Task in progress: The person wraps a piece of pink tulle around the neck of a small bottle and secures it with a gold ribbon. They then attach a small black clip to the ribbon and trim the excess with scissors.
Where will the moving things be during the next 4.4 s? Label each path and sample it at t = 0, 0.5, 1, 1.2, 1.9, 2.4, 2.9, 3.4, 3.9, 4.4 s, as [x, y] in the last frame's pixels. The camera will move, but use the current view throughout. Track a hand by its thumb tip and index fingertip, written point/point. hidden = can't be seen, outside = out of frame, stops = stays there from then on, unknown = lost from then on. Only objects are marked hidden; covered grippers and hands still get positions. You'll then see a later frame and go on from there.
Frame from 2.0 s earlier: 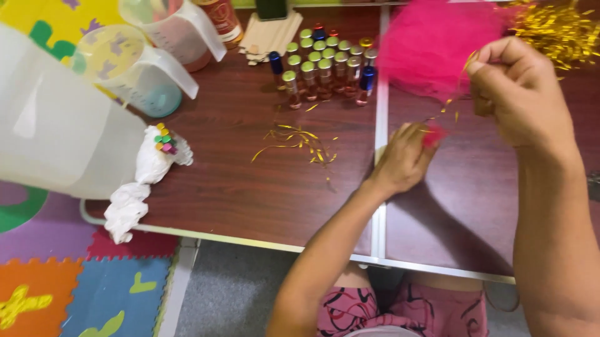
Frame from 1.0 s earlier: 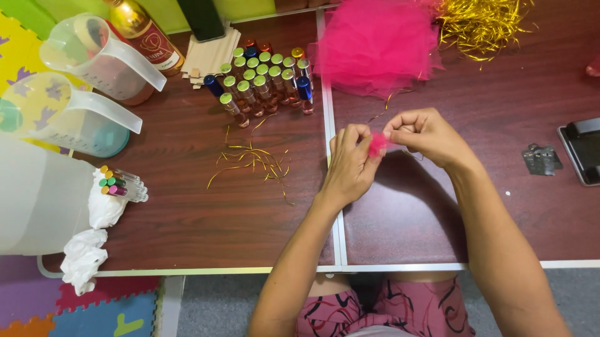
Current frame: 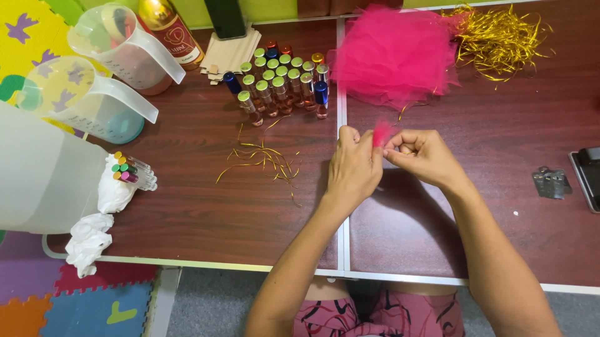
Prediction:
small bottle wrapped in pink tulle: [380, 140] [377, 135] [374, 131] [376, 130] [374, 136] [365, 142] [368, 142] [368, 148] stops
gold ribbon strand: [386, 150] [394, 154] [388, 153] [389, 152] [399, 144] [369, 155] [372, 164] [374, 154] [375, 153] [376, 159]
left hand: [378, 145]/[373, 146] [377, 141]/[373, 149] [376, 136]/[370, 146] [378, 135]/[373, 146] [372, 132]/[369, 142] [364, 133]/[365, 143] [365, 135]/[366, 144] [362, 136]/[360, 145] [367, 135]/[364, 143] [371, 134]/[369, 144]
right hand: [386, 157]/[385, 153] [384, 158]/[384, 150] [378, 154]/[379, 149] [380, 151]/[383, 151] [370, 160]/[375, 162] [365, 169]/[361, 165] [373, 149]/[373, 150] [377, 143]/[378, 135] [378, 143]/[380, 135] [376, 149]/[375, 151]

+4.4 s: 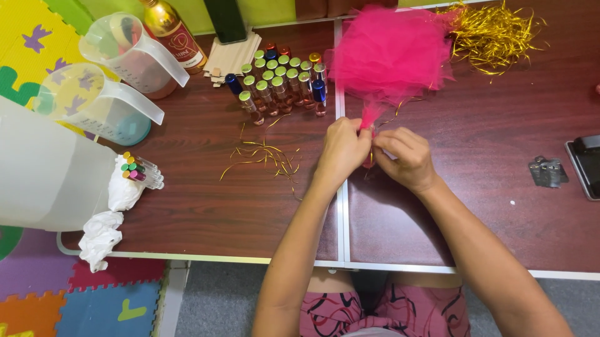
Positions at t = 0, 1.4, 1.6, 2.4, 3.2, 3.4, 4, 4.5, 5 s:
small bottle wrapped in pink tulle: [368, 140] [382, 141] [377, 147] [373, 151] [370, 150] stops
gold ribbon strand: [372, 152] [377, 188] [368, 190] [361, 178] [361, 164] [360, 166] [357, 173] [361, 172] [363, 173]
left hand: [367, 128]/[366, 138] [379, 148]/[371, 147] [385, 157]/[372, 158] [359, 154]/[370, 147] [356, 164]/[356, 148] [358, 169]/[357, 151] [358, 172]/[358, 153] [360, 166]/[360, 156] [358, 162]/[364, 154]
right hand: [372, 143]/[371, 144] [376, 172]/[381, 174] [371, 177]/[374, 176] [367, 167]/[363, 166] [368, 165]/[362, 165] [367, 163]/[362, 163] [366, 161]/[360, 161] [368, 160]/[363, 162] [363, 157]/[360, 162]

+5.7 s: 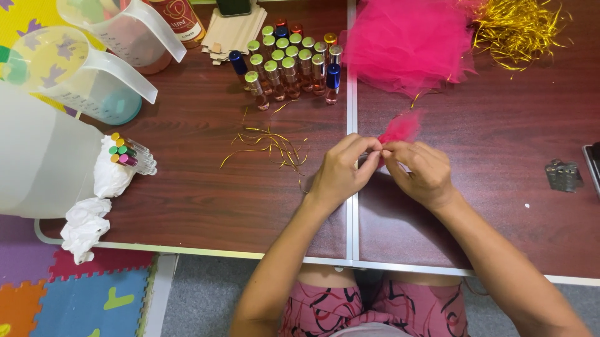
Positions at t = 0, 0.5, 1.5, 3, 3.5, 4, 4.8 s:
left hand: [379, 152]/[382, 149] [375, 151]/[379, 150] [374, 151]/[378, 147] [378, 151]/[381, 148] [378, 151]/[380, 147] [367, 149]/[372, 144] [363, 142]/[365, 140]
right hand: [386, 151]/[387, 157] [388, 147]/[380, 147] [388, 148]/[388, 147] [396, 157]/[395, 157] [395, 157]/[399, 159] [412, 160]/[416, 157] [425, 153]/[429, 150]

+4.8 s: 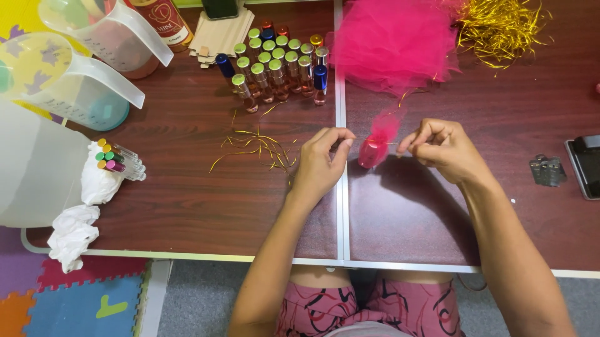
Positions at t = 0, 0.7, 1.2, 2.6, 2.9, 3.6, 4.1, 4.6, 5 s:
gold ribbon strand: [375, 144] [375, 151] [362, 157] [367, 157] [374, 149] [383, 144] [372, 142] [378, 145] [378, 145]
left hand: [350, 142]/[353, 140] [356, 147]/[357, 143] [359, 148]/[359, 144] [353, 143]/[353, 140] [346, 140]/[345, 137] [366, 138]/[338, 154] [361, 135]/[337, 151] [373, 132]/[351, 143] [373, 134]/[353, 144]
right hand: [412, 152]/[416, 149] [395, 155]/[392, 166] [363, 175]/[356, 184] [386, 173]/[388, 177] [415, 168]/[416, 176] [420, 135]/[426, 143] [421, 130]/[428, 138] [424, 125]/[415, 123] [392, 150]/[393, 136]

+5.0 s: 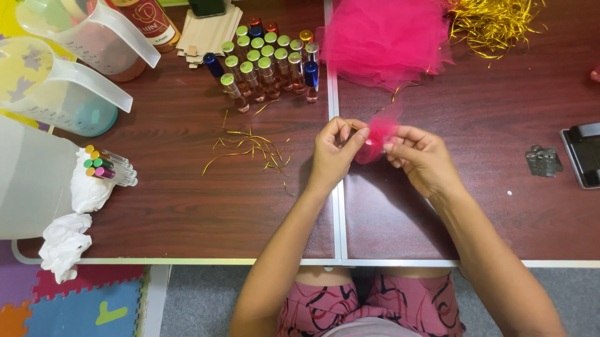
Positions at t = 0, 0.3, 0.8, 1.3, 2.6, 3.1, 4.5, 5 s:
small black tag: hidden hidden hidden hidden [545, 159] [535, 164] [405, 174] [403, 176]
left hand: [366, 130]/[347, 141] [367, 131]/[344, 145] [366, 128]/[343, 144] [356, 127]/[349, 127] [422, 210]/[431, 210] [419, 197]/[421, 196] [394, 167]/[397, 165] [397, 166]/[399, 165]
right hand: [386, 146]/[387, 131] [385, 148]/[388, 142] [387, 145]/[390, 144] [422, 139]/[412, 139] [543, 162]/[554, 159] [540, 161]/[551, 164] [409, 176]/[409, 164] [406, 180]/[408, 167]

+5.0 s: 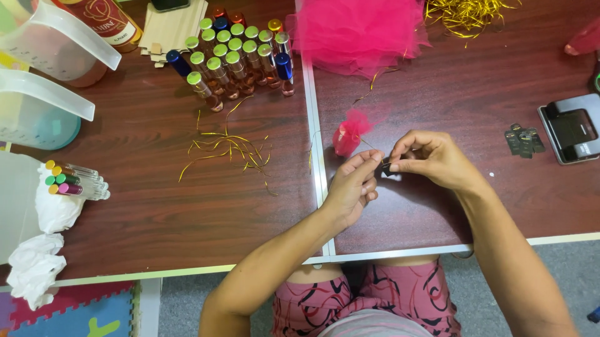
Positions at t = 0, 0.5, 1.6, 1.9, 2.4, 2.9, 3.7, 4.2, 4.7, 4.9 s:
gold ribbon strand: [359, 139] [363, 140] [364, 140] [360, 142] [361, 143] [364, 146] [368, 150] [366, 155] [355, 155] [355, 160]
small black tag: [386, 167] [390, 161] [386, 155] [390, 156] [394, 157] [388, 161] [352, 150] [350, 154] [356, 153] hidden
left hand: [380, 157]/[382, 156] [385, 160]/[386, 157] [378, 156]/[382, 154] [375, 159]/[376, 169] [394, 177]/[386, 160] [386, 199]/[391, 170] [352, 180]/[353, 155] [351, 177]/[352, 159] [358, 164]/[363, 159] [350, 163]/[354, 156]
right hand: [390, 171]/[391, 157] [391, 160]/[395, 147] [387, 157]/[390, 158] [397, 152]/[402, 156] [399, 155]/[405, 158] [398, 158]/[404, 163] [396, 152]/[402, 155] [389, 159]/[395, 164] [375, 169]/[377, 160] [365, 168]/[363, 164]

